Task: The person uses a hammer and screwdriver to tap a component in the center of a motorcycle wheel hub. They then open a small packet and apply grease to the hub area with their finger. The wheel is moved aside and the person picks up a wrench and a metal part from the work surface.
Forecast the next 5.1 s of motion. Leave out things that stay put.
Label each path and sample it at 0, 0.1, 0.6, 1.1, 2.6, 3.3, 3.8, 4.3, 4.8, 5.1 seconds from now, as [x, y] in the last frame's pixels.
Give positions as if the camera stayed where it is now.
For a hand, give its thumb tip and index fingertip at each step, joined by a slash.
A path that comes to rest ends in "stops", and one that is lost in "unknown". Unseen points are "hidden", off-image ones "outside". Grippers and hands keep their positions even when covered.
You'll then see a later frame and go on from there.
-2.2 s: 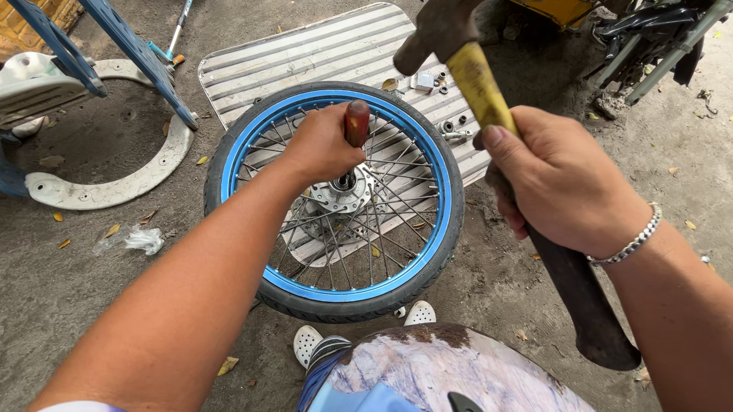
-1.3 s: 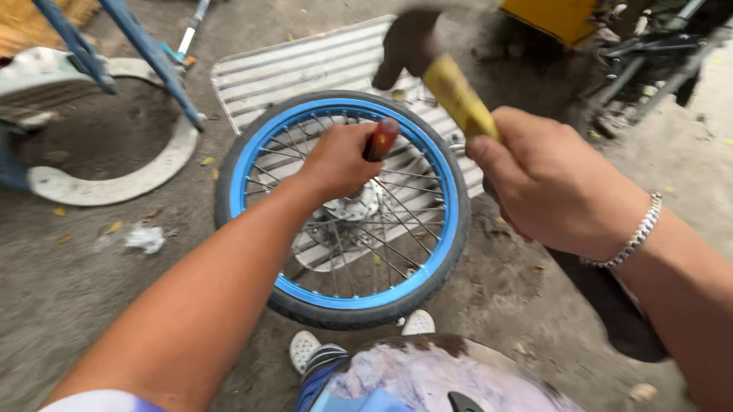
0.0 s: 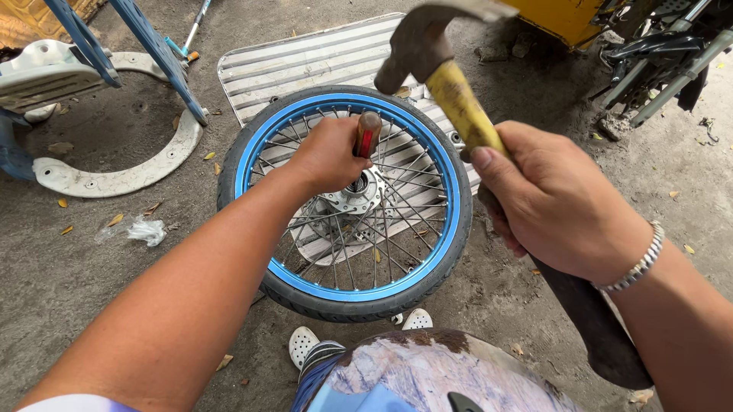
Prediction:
claw hammer with yellow and black handle: [495, 160] [496, 154] [498, 134] [517, 148] [487, 116] [477, 150] [444, 150] [510, 124] [520, 75] [446, 125]
red-handled screwdriver: [363, 145] [365, 146] [367, 146] [347, 129] [351, 135] [347, 130] [354, 133] [341, 123] [349, 130] [350, 124]
left hand: [371, 166]/[364, 148] [370, 165]/[363, 147] [371, 166]/[366, 147] [363, 149]/[349, 122] [366, 151]/[344, 128] [363, 148]/[349, 122] [365, 153]/[354, 131] [353, 140]/[339, 112] [358, 145]/[351, 118] [360, 144]/[352, 116]
right hand: [478, 160]/[482, 187] [475, 157]/[473, 186] [494, 142]/[493, 163] [501, 139]/[500, 173] [459, 115]/[461, 134] [456, 146]/[465, 174] [406, 148]/[439, 164] [489, 115]/[492, 149] [505, 42]/[496, 83] [421, 122]/[442, 145]

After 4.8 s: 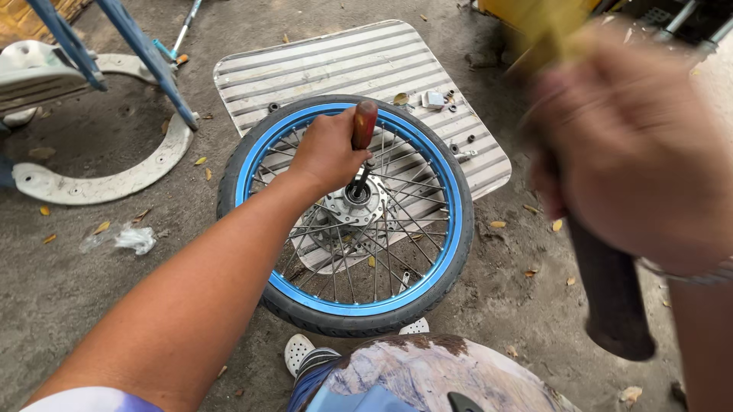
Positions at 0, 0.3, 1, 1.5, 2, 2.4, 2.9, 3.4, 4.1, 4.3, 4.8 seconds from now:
claw hammer with yellow and black handle: [561, 97] [472, 141] [549, 152] [561, 154] [543, 161] [500, 152] [513, 141] [564, 141] [547, 151] [544, 143] [590, 116]
red-handled screwdriver: [361, 140] [361, 134] [379, 126] [389, 134] [388, 130] [393, 133] [400, 132] [397, 130] [405, 137] [408, 142] [402, 140]
left hand: [370, 155]/[362, 128] [371, 154]/[363, 125] [394, 145]/[378, 127] [404, 151]/[389, 130] [408, 149]/[389, 127] [407, 149]/[393, 127] [409, 153]/[399, 131] [408, 152]/[397, 129] [413, 161]/[408, 141] stops
right hand: [547, 64]/[533, 103] [446, 138]/[466, 161] [528, 143]/[535, 174] [534, 146]/[538, 172] [517, 148]/[523, 175] [477, 145]/[490, 170] [499, 142]/[508, 166] [551, 136]/[546, 169] [526, 151]/[531, 181] [520, 143]/[528, 170] [572, 105]/[563, 141]

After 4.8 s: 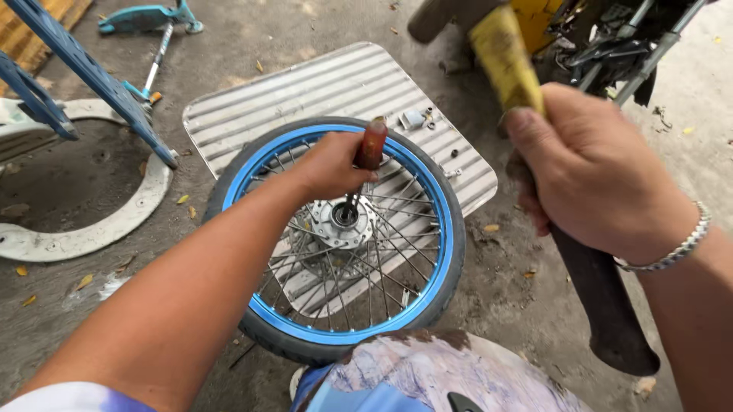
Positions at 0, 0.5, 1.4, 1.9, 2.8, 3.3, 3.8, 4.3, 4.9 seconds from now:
claw hammer with yellow and black handle: [529, 126] [516, 167] [547, 161] [595, 244] [602, 213] [536, 132] [437, 89] [393, 103] [402, 88]
red-handled screwdriver: [368, 160] [363, 162] [364, 161] [395, 213] [492, 234] [463, 152] [422, 141] [403, 153] [402, 135]
left hand: [378, 180]/[374, 157] [375, 182]/[370, 158] [374, 183]/[370, 159] [419, 242]/[412, 222] [553, 235]/[530, 212] [519, 173]/[494, 146] [483, 136]/[455, 123] [452, 140]/[443, 142] [543, 184]/[516, 172]
right hand: [511, 117]/[510, 152] [499, 162]/[505, 195] [537, 158]/[525, 185] [582, 243]/[573, 259] [603, 213]/[602, 221] [533, 128]/[528, 120] [439, 86]/[426, 81] [395, 108]/[383, 95] [487, 132]/[474, 122]

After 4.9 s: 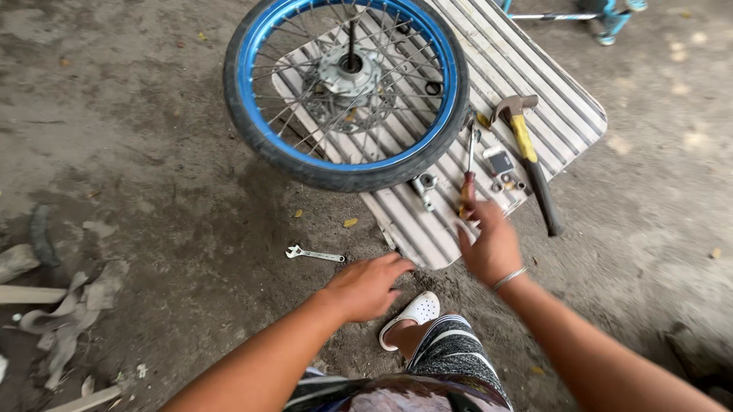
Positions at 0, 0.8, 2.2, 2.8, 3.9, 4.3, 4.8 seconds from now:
silver adjustable wrench: [314, 254] [314, 254] [314, 254] [314, 254] [337, 237] [330, 256] [358, 263]
small dark metal spacer: hidden [351, 258] [351, 258] [352, 251] [356, 254] [357, 262] [370, 269]
left hand: [398, 295]/[411, 263] [292, 329]/[299, 299] [338, 256]/[337, 247] [324, 239]/[320, 237] [324, 256]/[313, 245] [327, 265]/[319, 270] [335, 285]/[340, 290]
right hand: [461, 227]/[465, 203] [313, 304]/[311, 285] [352, 244]/[362, 242] [349, 233]/[350, 239] [359, 238]/[354, 243] [359, 251]/[357, 258] [370, 264]/[367, 271]

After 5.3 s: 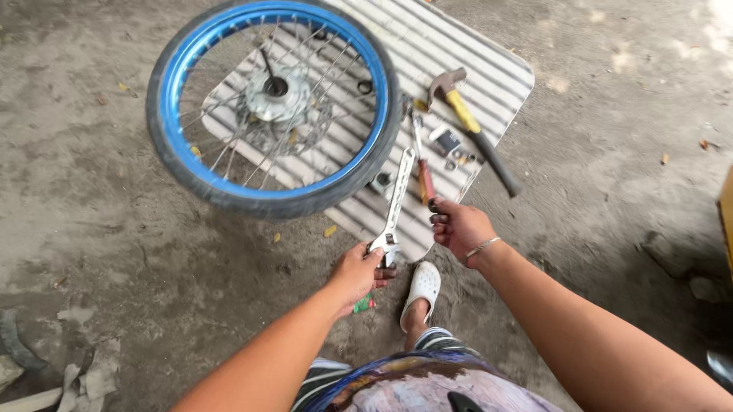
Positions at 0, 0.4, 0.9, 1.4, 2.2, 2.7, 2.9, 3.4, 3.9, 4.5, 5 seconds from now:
silver adjustable wrench: [396, 204] [397, 191] [399, 185] [420, 218] stops
small dark metal spacer: [434, 206] [445, 185] stops
small green and red packet: [364, 303] [364, 303] [364, 303] [364, 303] [364, 303] [364, 303] [364, 303] [370, 310] [363, 275] [326, 289] [249, 197]
left hand: [381, 251]/[386, 252] [399, 231]/[404, 238] [401, 233]/[399, 250] [368, 287]/[354, 287] [360, 336]/[352, 341] [366, 327]/[359, 332] [370, 323]/[358, 329] [368, 326]/[363, 331] [360, 286]/[358, 287] [326, 297]/[324, 299] [266, 214]/[276, 230]
right hand: [440, 200]/[434, 207] [443, 184]/[445, 187] [442, 191]/[445, 178] [454, 208]/[456, 205] [384, 331]/[388, 329] [388, 323]/[391, 323] [388, 322]/[392, 324] [392, 329]/[401, 333] [369, 283]/[372, 286] [337, 304]/[337, 307] [286, 217]/[301, 223]

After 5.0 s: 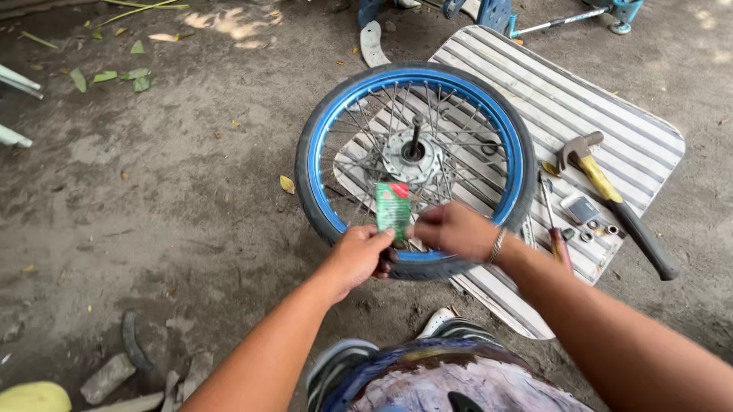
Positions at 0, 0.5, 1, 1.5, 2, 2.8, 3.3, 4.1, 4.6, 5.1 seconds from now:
motorcycle wheel with blue rim: [413, 166] [413, 166] [413, 166] [420, 161] [424, 154] [426, 152] [422, 161] [418, 156] stops
small green and red packet: [393, 209] [362, 123] [351, 99] [333, 90] [358, 68] [357, 67] [347, 73] [401, 93] [422, 95] [407, 106]
long dark axle bolt: [416, 136] [422, 105] [411, 110] [413, 105] [451, 131] [495, 108] [606, 180] [550, 162] [534, 158] hidden
left hand: [391, 228]/[398, 247] [368, 159]/[361, 174] [360, 132]/[355, 140] [342, 122]/[343, 132] [361, 95]/[357, 99] [357, 92]/[355, 94] [352, 101]/[348, 113] [389, 128]/[378, 144] [409, 129]/[399, 150] [408, 156]/[400, 173]
right hand: [410, 234]/[422, 243] [430, 116]/[446, 120] [429, 119]/[444, 126] [428, 116]/[438, 119] [468, 130]/[477, 166] [551, 93]/[556, 103] [654, 216]/[646, 218] [558, 198]/[553, 202] [469, 163]/[468, 171] [411, 163]/[407, 168]

